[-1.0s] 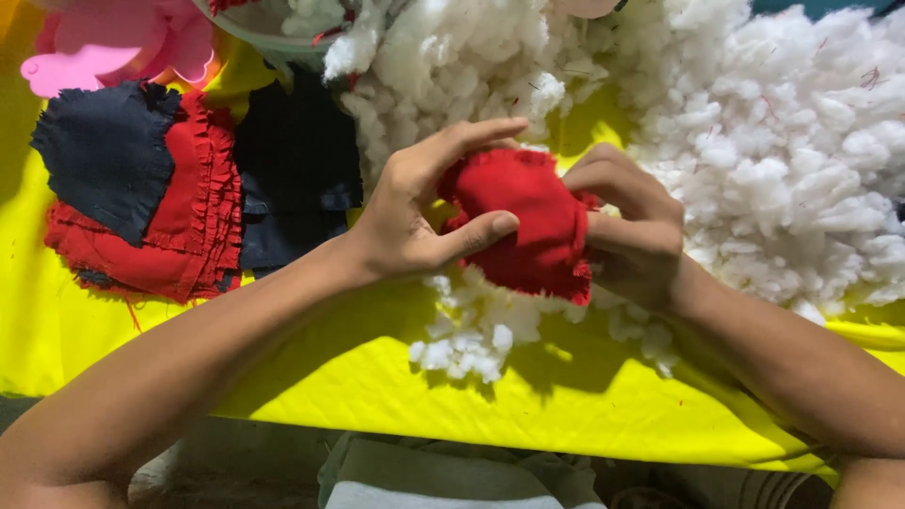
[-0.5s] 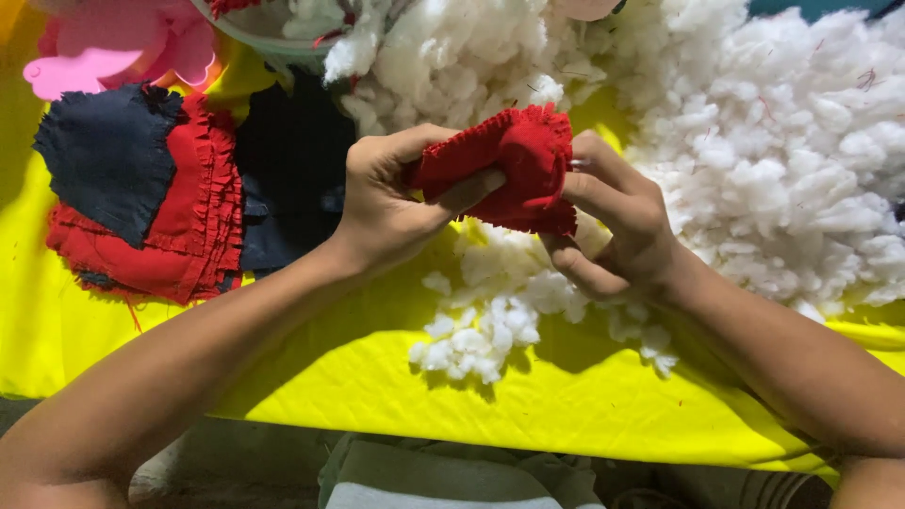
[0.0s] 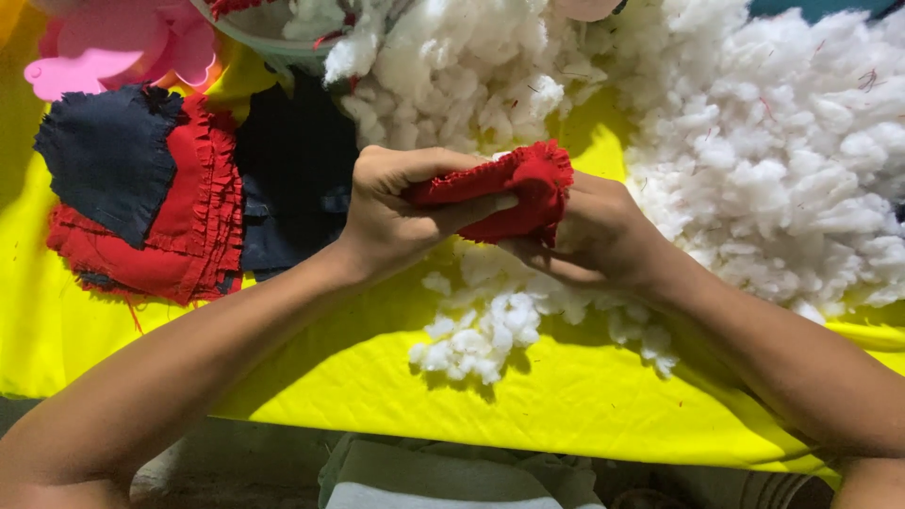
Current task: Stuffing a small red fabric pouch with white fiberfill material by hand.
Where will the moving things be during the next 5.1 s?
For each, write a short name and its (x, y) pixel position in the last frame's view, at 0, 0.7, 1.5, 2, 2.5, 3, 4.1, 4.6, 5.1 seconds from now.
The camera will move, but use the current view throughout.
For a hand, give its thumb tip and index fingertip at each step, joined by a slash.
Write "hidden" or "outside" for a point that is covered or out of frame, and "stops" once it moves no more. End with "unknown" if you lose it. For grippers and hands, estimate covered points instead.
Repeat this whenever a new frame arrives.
red fabric pouch: (506, 194) (503, 173) (494, 185) (488, 191) (491, 183) (498, 194) (497, 186) (432, 142) (429, 133)
left hand: (501, 202)/(500, 168) (505, 197)/(490, 155) (474, 174)/(474, 195) (481, 164)/(492, 191) (510, 204)/(485, 212) (513, 228)/(519, 176) (501, 183)/(488, 185) (415, 102)/(413, 124) (437, 115)/(423, 108)
right hand: (510, 238)/(512, 218) (507, 216)/(514, 176) (502, 273)/(491, 234) (504, 268)/(497, 238) (510, 263)/(504, 203) (510, 268)/(503, 214) (504, 233)/(516, 213) (536, 182)/(538, 167) (493, 355)/(439, 284)

